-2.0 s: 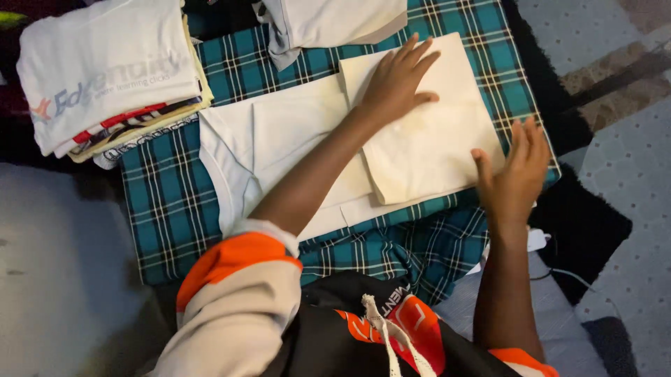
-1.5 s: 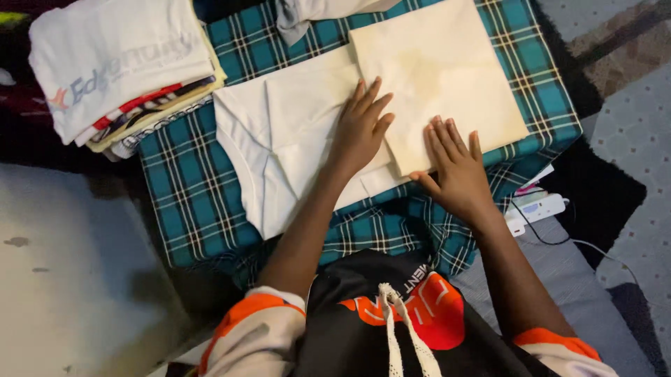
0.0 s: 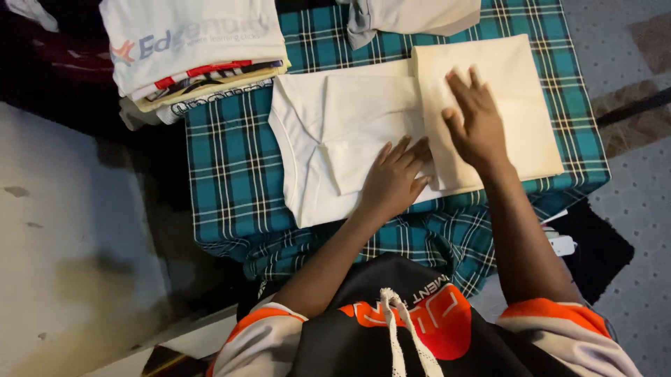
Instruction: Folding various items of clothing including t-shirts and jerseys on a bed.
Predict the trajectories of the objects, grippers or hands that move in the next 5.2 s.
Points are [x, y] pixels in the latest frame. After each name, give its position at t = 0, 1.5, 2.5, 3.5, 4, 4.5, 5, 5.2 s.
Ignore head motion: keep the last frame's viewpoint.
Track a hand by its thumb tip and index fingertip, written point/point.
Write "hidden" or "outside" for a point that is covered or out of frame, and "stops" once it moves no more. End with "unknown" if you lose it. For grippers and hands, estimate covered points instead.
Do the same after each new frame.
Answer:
plain white pocket t-shirt: [414, 126] [410, 132] [372, 130] [362, 123] [361, 129] stops
left hand: [427, 179]/[423, 156] [434, 127]/[425, 114] [374, 114]/[374, 99] [312, 110]/[295, 73] [354, 125]/[351, 90] [346, 111]/[330, 76] [336, 107]/[325, 77] [349, 130]/[355, 112]
right hand: [439, 110]/[446, 77] [528, 107]/[548, 108] [374, 112]/[384, 92] [330, 195]/[317, 180] [357, 147]/[376, 103] [359, 109]/[377, 67] [419, 116]/[440, 90] [413, 117]/[430, 101]

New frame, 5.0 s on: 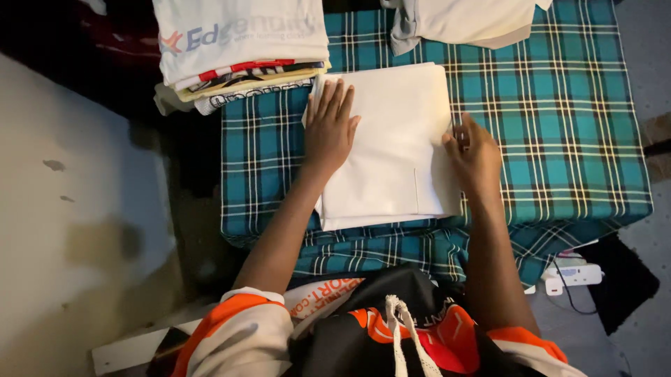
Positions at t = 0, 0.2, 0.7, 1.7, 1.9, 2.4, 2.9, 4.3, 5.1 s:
plain white pocket t-shirt: [386, 147] [383, 149] [374, 136] [391, 221] [426, 190] [425, 114] [423, 134] [423, 136] [427, 131]
left hand: [358, 119]/[351, 88] [368, 144]/[376, 127] [369, 165]/[361, 150] [325, 190]/[348, 169] [331, 167]/[355, 155] [352, 144]/[333, 122] [344, 188]/[333, 177] [343, 180]/[337, 181] [398, 155]/[370, 118]
right hand: [442, 138]/[467, 113] [436, 139]/[456, 123] [379, 167]/[377, 131] [456, 235]/[453, 208] [500, 184]/[493, 161] [496, 144]/[511, 132] [494, 178]/[503, 174] [503, 178]/[496, 180] [440, 141]/[479, 106]

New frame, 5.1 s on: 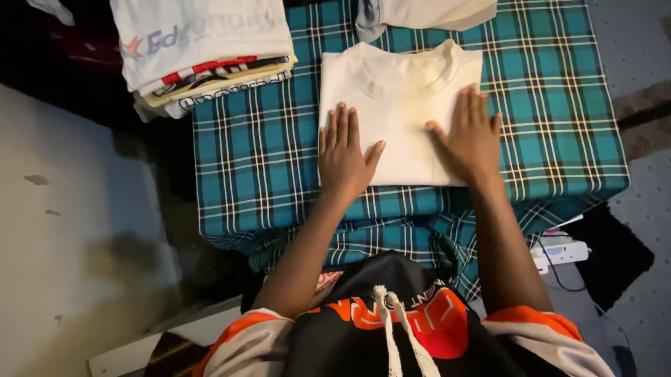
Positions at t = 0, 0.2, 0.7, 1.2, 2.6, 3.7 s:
left hand: [382, 142]/[352, 107] [390, 129]/[353, 97] [375, 78]/[335, 55] [379, 83]/[339, 60] [367, 83]/[338, 59] [350, 125]/[336, 102]
right hand: [422, 126]/[459, 88] [432, 111]/[474, 78] [430, 94]/[464, 65] [443, 58]/[482, 22] [377, 131]/[397, 89] [321, 87]/[319, 77]

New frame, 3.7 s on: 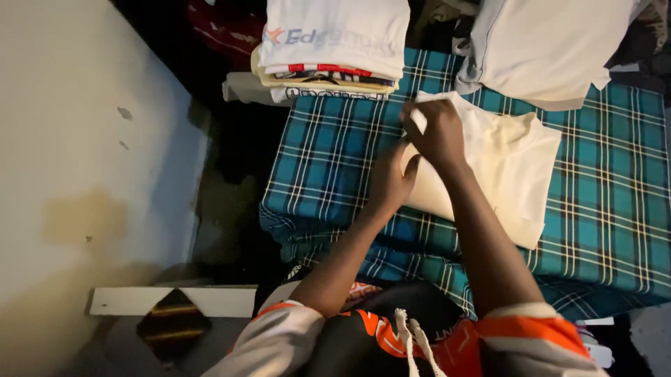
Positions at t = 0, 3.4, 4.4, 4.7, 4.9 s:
white Edgenuity t-shirt: [335, 29] [306, 31] [356, 93] [349, 109] [355, 122]
left hand: [420, 158]/[414, 134] [337, 48]/[342, 12] [376, 163]/[384, 145] [293, 129]/[273, 116] [311, 151]/[301, 142]
right hand: [406, 117]/[408, 108] [298, 316]/[276, 292] [419, 110]/[384, 117] [395, 134]/[406, 131] [401, 141]/[403, 126]

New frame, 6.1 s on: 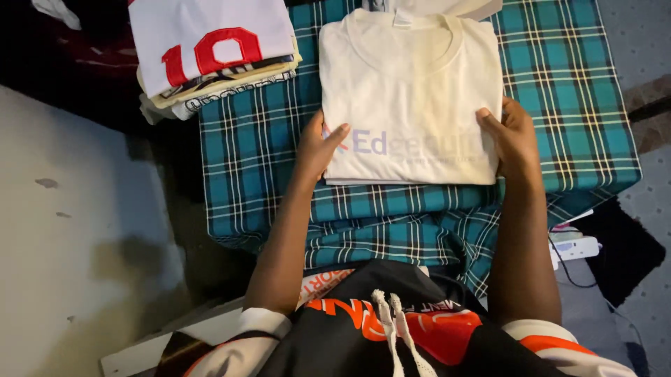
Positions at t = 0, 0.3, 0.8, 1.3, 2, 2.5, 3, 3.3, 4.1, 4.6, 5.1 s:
white Edgenuity t-shirt: [411, 99] [408, 101] [393, 107] stops
white jersey with red 19: [212, 37] [212, 37] [212, 37] [212, 37] [212, 37] [184, 29] [249, 111] [310, 126] [433, 100] [422, 102] [424, 104]
left hand: [349, 127]/[342, 109] [346, 131]/[338, 114] [394, 111]/[373, 66] [390, 121]/[369, 84] [371, 121]/[361, 105] [343, 108]/[344, 103] [236, 121]/[261, 90] [251, 134]/[292, 107] [354, 114]/[348, 74] [360, 118]/[346, 88] [359, 119]/[344, 89]
right hand: [478, 112]/[481, 103] [476, 110]/[483, 98] [417, 107]/[456, 58] [395, 101]/[426, 56] [288, 56]/[265, 32] [291, 45]/[270, 33] [369, 117]/[352, 113] [426, 101]/[388, 107] [504, 91]/[508, 72] [480, 103]/[489, 87] [484, 110]/[500, 87]

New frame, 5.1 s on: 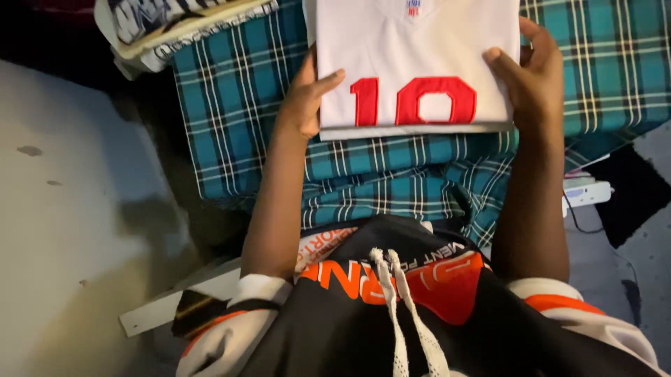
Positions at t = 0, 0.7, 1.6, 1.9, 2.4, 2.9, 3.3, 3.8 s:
black Cowboys t-shirt: [168, 10] [168, 10] [168, 10] [168, 10] [168, 10] [168, 10] outside outside
left hand: [344, 75]/[326, 40] [371, 41]/outside [402, 69]/[398, 13] [404, 77]/[399, 21] [357, 44]/[330, 8] [216, 37]/[209, 28] [214, 32]/[197, 24] [199, 36]/[200, 14]
right hand: [490, 56]/[510, 25] [486, 33]/outside [392, 45]/outside [391, 51]/outside [391, 54]/outside [322, 63]/[315, 5] [236, 10]/outside outside

